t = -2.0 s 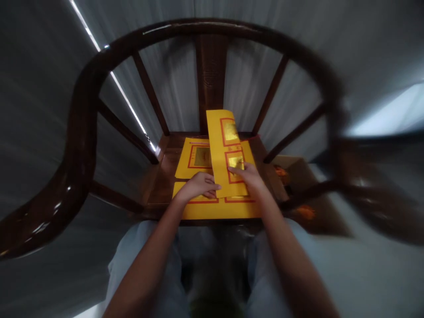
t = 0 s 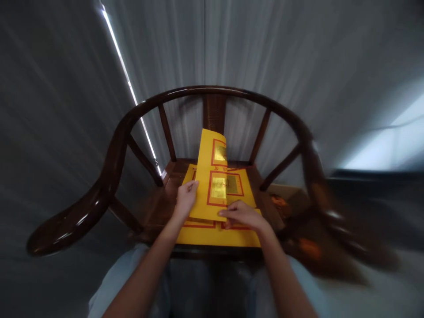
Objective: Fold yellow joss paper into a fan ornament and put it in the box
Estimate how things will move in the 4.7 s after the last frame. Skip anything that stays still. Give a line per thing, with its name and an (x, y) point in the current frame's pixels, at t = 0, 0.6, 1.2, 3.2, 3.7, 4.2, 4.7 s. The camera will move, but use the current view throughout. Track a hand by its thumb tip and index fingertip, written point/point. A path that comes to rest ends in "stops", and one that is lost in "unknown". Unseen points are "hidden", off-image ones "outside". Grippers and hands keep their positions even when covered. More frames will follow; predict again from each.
yellow joss paper sheet with gold foil: (213, 175) (220, 192) (219, 206) (217, 231) (217, 233) (220, 237) (218, 239)
left hand: (201, 181)/(201, 185) (216, 200)/(213, 204) (211, 200)/(209, 202) (211, 188)/(207, 188) (204, 182)/(201, 179) (208, 186)/(206, 182) (207, 184)/(205, 183)
right hand: (218, 213)/(226, 223) (230, 187)/(227, 195) (225, 193)/(221, 199) (226, 187)/(227, 193) (221, 193)/(222, 197) (226, 188)/(227, 194) (225, 188)/(225, 195)

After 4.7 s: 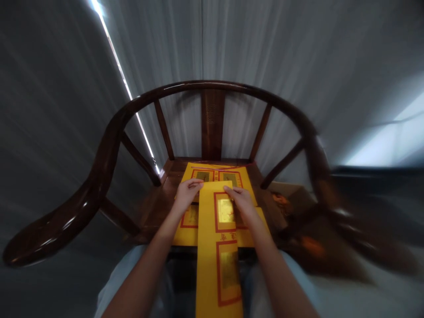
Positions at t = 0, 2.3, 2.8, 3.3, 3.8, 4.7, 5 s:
yellow joss paper sheet with gold foil: (218, 240) (216, 235) (213, 232) (220, 227) (221, 224) hidden hidden
stack of folded yellow joss papers: (189, 230) (189, 230) (189, 230) (206, 235) (221, 240) (216, 240) (217, 259)
left hand: (206, 183)/(203, 182) (210, 213)/(208, 208) (200, 217)/(195, 217) (190, 213)/(188, 215) (185, 207)/(186, 203) (208, 230)/(203, 216) (205, 238)/(205, 223)
right hand: (225, 187)/(225, 194) (226, 222)/(232, 227) (241, 215)/(244, 219) (256, 203)/(254, 205) (261, 205)/(254, 201) (230, 222)/(229, 216) (231, 231)/(232, 225)

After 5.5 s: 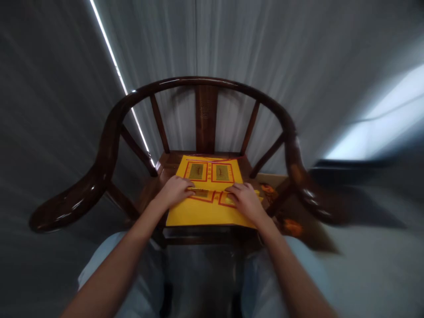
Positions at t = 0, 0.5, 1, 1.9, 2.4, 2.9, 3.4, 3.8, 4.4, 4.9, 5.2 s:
stack of folded yellow joss papers: (213, 206) (209, 189) (213, 191) (212, 195) (214, 196) (208, 193) (207, 192) (208, 192) (208, 203) (210, 212) (211, 210)
left hand: (195, 193)/(194, 193) (182, 182)/(185, 174) (177, 170)/(180, 176) (170, 166)/(174, 174) (169, 173)/(175, 176) (155, 169)/(167, 175) (161, 169)/(157, 168) (157, 170)/(163, 171) (159, 169)/(166, 176) (183, 184)/(183, 185) (215, 210)/(218, 198)
right hand: (229, 194)/(224, 192) (233, 185)/(230, 183) (223, 193)/(223, 185) (215, 193)/(222, 195) (215, 191)/(219, 192) (211, 191)/(212, 188) (242, 189)/(245, 184) (242, 183)/(246, 181) (243, 185)/(247, 184) (238, 194)/(239, 197) (240, 193)/(240, 197)

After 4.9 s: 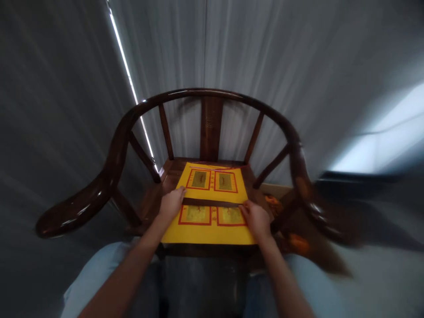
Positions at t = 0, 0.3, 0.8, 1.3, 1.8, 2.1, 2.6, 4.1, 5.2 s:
yellow joss paper sheet with gold foil: (213, 181) (213, 181) (213, 181) (213, 181) (210, 180) (209, 178) (213, 184) (215, 210) (224, 214)
left hand: (186, 192)/(185, 193) (218, 221)/(221, 208) (218, 222)/(215, 204) (207, 218)/(206, 202) (207, 208)/(209, 197) (203, 188)/(204, 182) (201, 192)/(208, 191) (192, 205)/(190, 194) (202, 212)/(200, 201)
right hand: (241, 205)/(242, 208) (243, 204)/(244, 208) (220, 198)/(218, 191) (219, 197)/(220, 189) (220, 195)/(220, 198) (220, 179)/(219, 181) (224, 179)/(223, 180) (237, 208)/(244, 200) (277, 220)/(262, 213)

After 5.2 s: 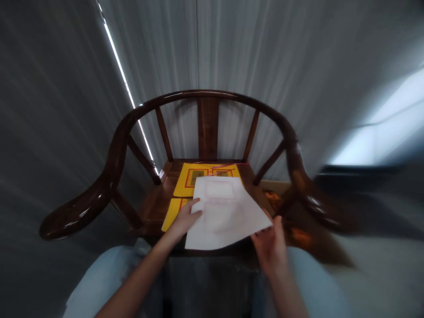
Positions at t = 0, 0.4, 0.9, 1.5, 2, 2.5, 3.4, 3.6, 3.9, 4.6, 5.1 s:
yellow joss paper sheet with gold foil: (224, 211) (224, 214) (216, 208) (211, 211) (219, 222) (219, 250) (219, 250) (218, 251) (218, 251) (219, 252) (221, 251)
left hand: (202, 210)/(201, 200) (209, 212)/(206, 203) (209, 211)/(203, 201) (207, 200)/(211, 200) (218, 216)/(216, 198) (205, 192)/(204, 186) (209, 197)/(207, 192) (208, 197)/(207, 192) (208, 198)/(205, 191) (206, 197)/(205, 193) (208, 197)/(207, 194)
right hand: (276, 214)/(261, 209) (241, 231)/(242, 210) (242, 226)/(235, 211) (214, 255)/(206, 235) (232, 186)/(230, 183) (213, 210)/(212, 205) (222, 197)/(222, 197) stops

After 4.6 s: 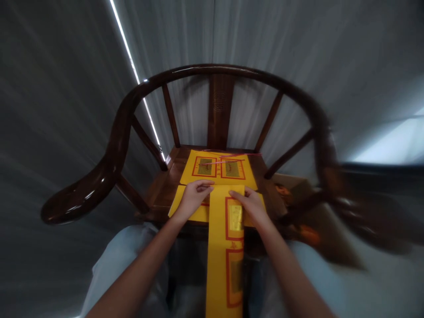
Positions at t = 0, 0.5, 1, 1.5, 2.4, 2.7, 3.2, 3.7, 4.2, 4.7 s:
yellow joss paper sheet with gold foil: (226, 245) (228, 244) (227, 245) (226, 245) (230, 238) (230, 236) (230, 215) (236, 213) (234, 214) (228, 197)
left hand: (214, 187)/(213, 183) (216, 188)/(215, 184) (215, 187)/(212, 184) (216, 185)/(212, 181) (229, 194)/(224, 198) (227, 193)/(224, 197) (225, 192)/(220, 192) unknown
right hand: (230, 190)/(231, 189) (232, 190)/(232, 189) (240, 186)/(236, 190) unknown

